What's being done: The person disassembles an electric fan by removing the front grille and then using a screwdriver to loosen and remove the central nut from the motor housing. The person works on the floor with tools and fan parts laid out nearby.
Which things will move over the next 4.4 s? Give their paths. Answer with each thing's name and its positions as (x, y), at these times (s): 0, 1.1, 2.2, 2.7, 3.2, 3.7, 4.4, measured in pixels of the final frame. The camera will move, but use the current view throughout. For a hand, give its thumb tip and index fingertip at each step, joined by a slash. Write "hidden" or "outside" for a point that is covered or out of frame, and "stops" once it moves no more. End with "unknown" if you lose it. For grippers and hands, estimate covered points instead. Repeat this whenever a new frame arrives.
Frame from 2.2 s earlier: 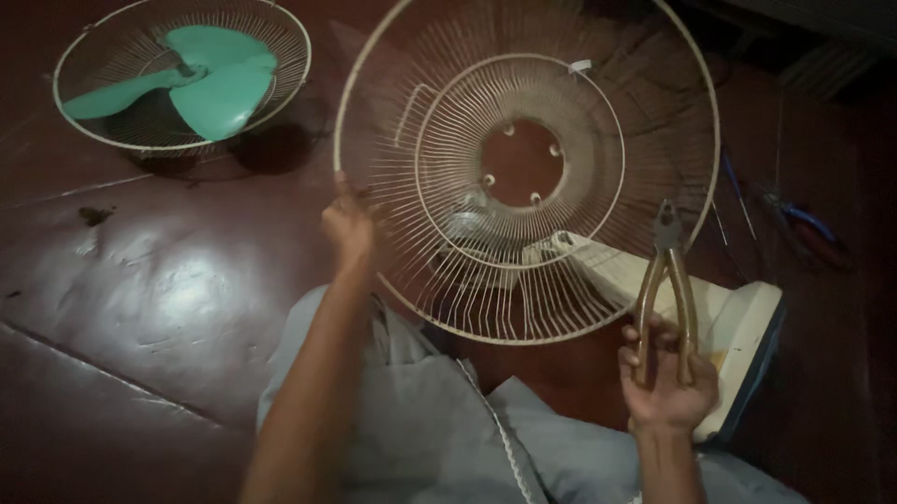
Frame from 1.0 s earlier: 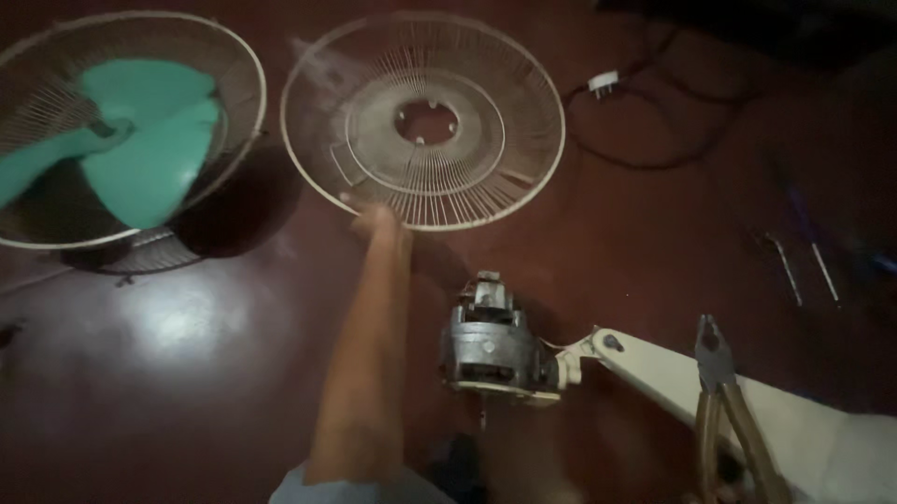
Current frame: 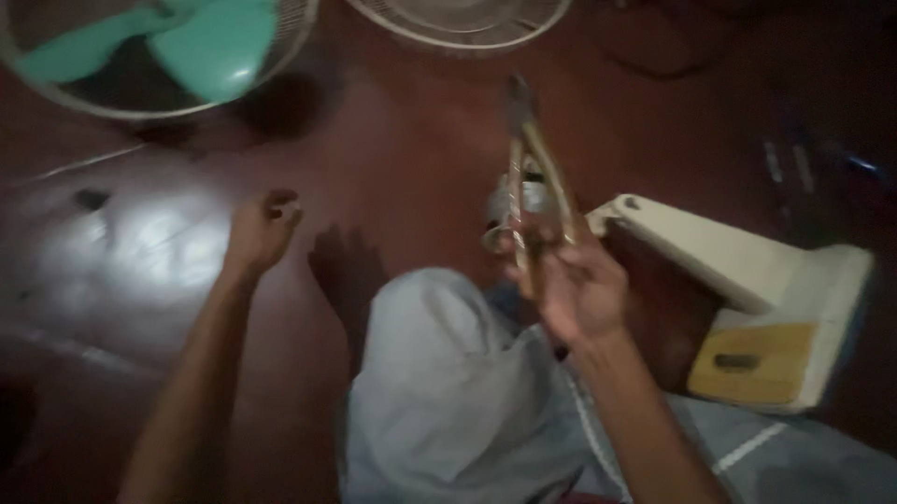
pliers with yellow-brown handles: (534, 168) (312, 255) (428, 135) (397, 79) (439, 138) (442, 135) (399, 130)
left hand: (298, 208)/(290, 195) (91, 398)/(87, 393) outside outside (526, 0)/outside outside (447, 30)/(465, 4)
right hand: (567, 255)/(543, 236) (305, 288)/(300, 270) (424, 171)/(435, 156) (436, 179)/(441, 160) (426, 184)/(431, 166) (426, 174)/(432, 159) (399, 184)/(410, 138)

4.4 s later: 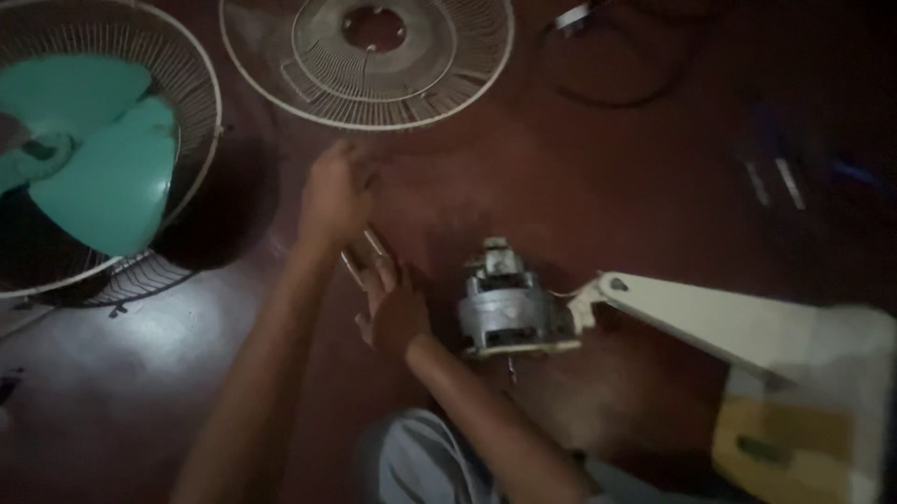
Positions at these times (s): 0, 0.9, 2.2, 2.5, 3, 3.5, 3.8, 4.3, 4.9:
pliers with yellow-brown handles: (359, 252) (395, 205) stops
cream fan body with motor and yellow base: (673, 315) (713, 315) (715, 300) (719, 301) (725, 306) (740, 288) (743, 277) stops
left hand: (375, 176)/(387, 150) (478, 250)/(510, 266) (499, 242)/(528, 254) (503, 244)/(536, 256) (522, 243)/(542, 271) (525, 218)/(546, 250) (532, 208)/(562, 245) (549, 202)/(561, 249) (555, 210)/(523, 243)
right hand: (364, 311)/(367, 263) (820, 395)/outside (856, 413)/outside (825, 443)/outside (895, 390)/outside outside outside outside outside

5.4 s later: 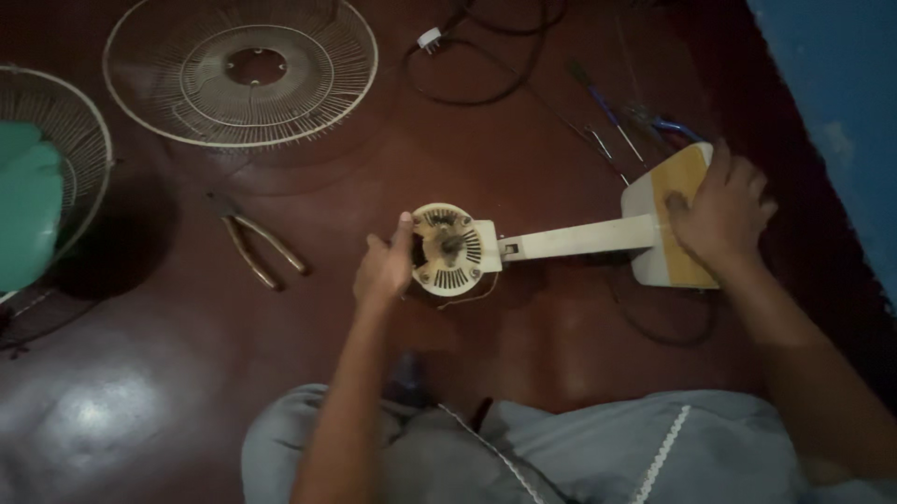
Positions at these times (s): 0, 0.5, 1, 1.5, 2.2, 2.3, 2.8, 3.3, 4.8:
cream fan body with motor and yellow base: (572, 241) (571, 243) (585, 240) (569, 237) (557, 237) (567, 237) (549, 237) (542, 237) (577, 223)
left hand: (409, 216)/(371, 237) (407, 217)/(377, 236) (403, 212)/(375, 232) (428, 225)/(397, 233) (414, 208)/(422, 224) (419, 215)/(394, 233) (382, 213)/(352, 242) (361, 219)/(360, 245) (404, 212)/(375, 250)
right hand: (668, 199)/(723, 142) (520, 220)/(535, 188) (478, 221)/(486, 201) (315, 216)/(321, 196) (273, 233)/(274, 215) (342, 205)/(342, 186) (795, 195)/(783, 186) (666, 266)/(674, 254) (476, 233)/(479, 222)

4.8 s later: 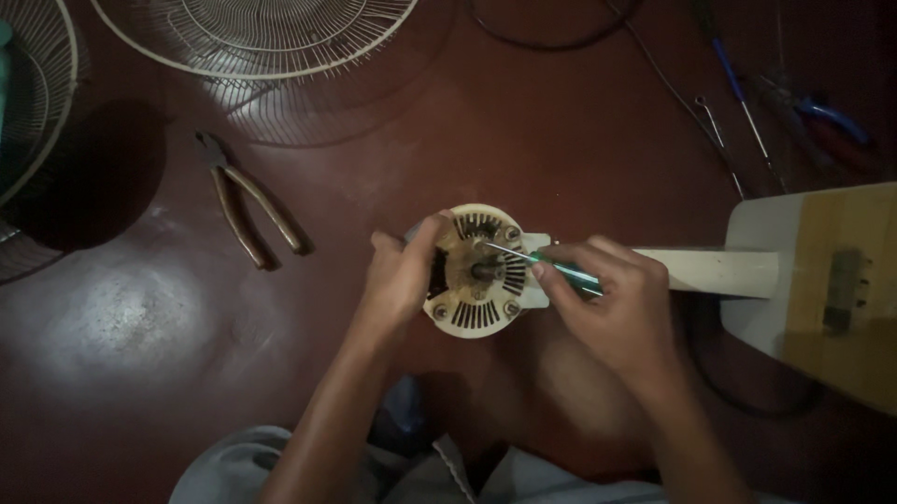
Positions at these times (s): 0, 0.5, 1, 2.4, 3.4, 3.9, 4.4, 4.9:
cream fan body with motor and yellow base: (680, 270) (672, 270) (672, 272) (699, 280) (655, 287) (674, 289) (666, 290) (663, 289)
green-handled screwdriver: (552, 266) (543, 267) (545, 271) (513, 250) (513, 236) (499, 239) (506, 238) (513, 239)
right hand: (537, 266)/(544, 248) (533, 266)/(539, 255) (531, 270)/(538, 258) (503, 266)/(545, 258) (510, 235)/(565, 248) (526, 256)/(543, 254) (529, 248)/(541, 240) (534, 231)/(543, 217)

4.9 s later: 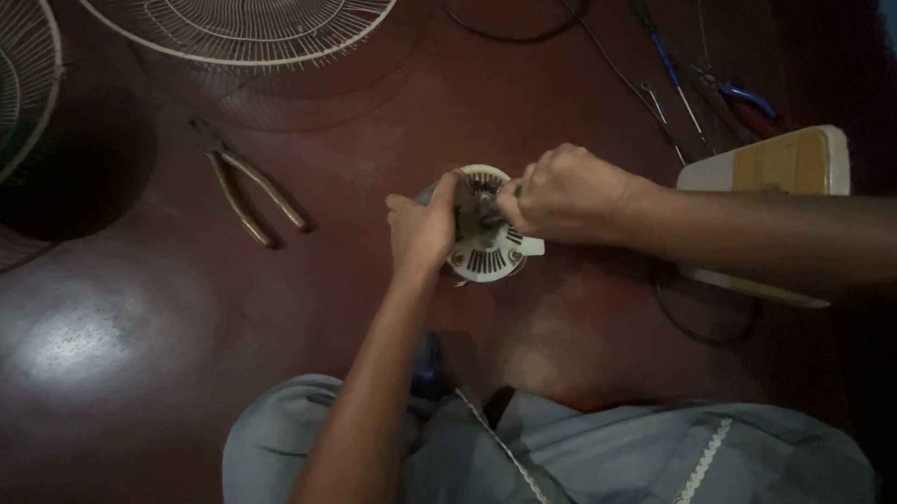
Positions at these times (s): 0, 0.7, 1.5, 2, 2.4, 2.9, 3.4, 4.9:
cream fan body with motor and yellow base: (634, 227) (619, 223) (616, 228) (614, 231) (623, 227) (603, 229) (647, 211) (620, 228)
green-handled screwdriver: (510, 196) (511, 200) (516, 203) (513, 201) (517, 203) hidden hidden (524, 180)
right hand: (527, 187)/(534, 174) (506, 200)/(545, 218) (515, 201)/(545, 234) (512, 197)/(551, 229) (514, 198)/(541, 222) (513, 214)/(525, 221) (524, 221)/(533, 213) (522, 196)/(535, 182)

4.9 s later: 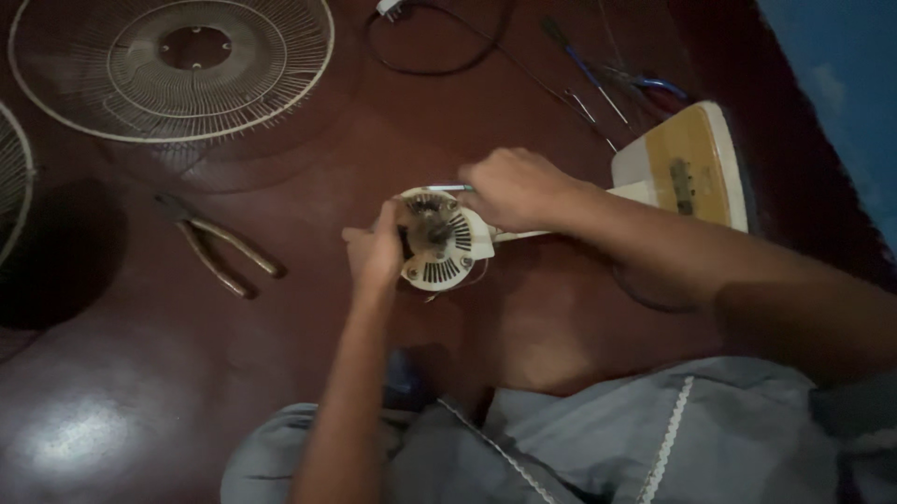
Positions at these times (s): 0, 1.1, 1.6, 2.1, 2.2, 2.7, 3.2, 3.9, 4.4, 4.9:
cream fan body with motor and yellow base: (561, 216) (577, 204) (578, 207) (580, 205) (576, 206) (561, 218) (584, 208) (582, 206) (588, 205) (557, 219)
green-handled screwdriver: (460, 188) (445, 201) (444, 205) (449, 205) (445, 206) (475, 193) (462, 198) (453, 204) (455, 201) (492, 185)
right hand: (459, 202)/(471, 188) (441, 198)/(473, 200) (461, 207)/(451, 187) (456, 210)/(466, 199) (462, 210)/(451, 193) (463, 197)/(474, 192) (453, 201)/(463, 195) (445, 210)/(466, 191) (463, 208)/(441, 179) (470, 191)/(476, 186)

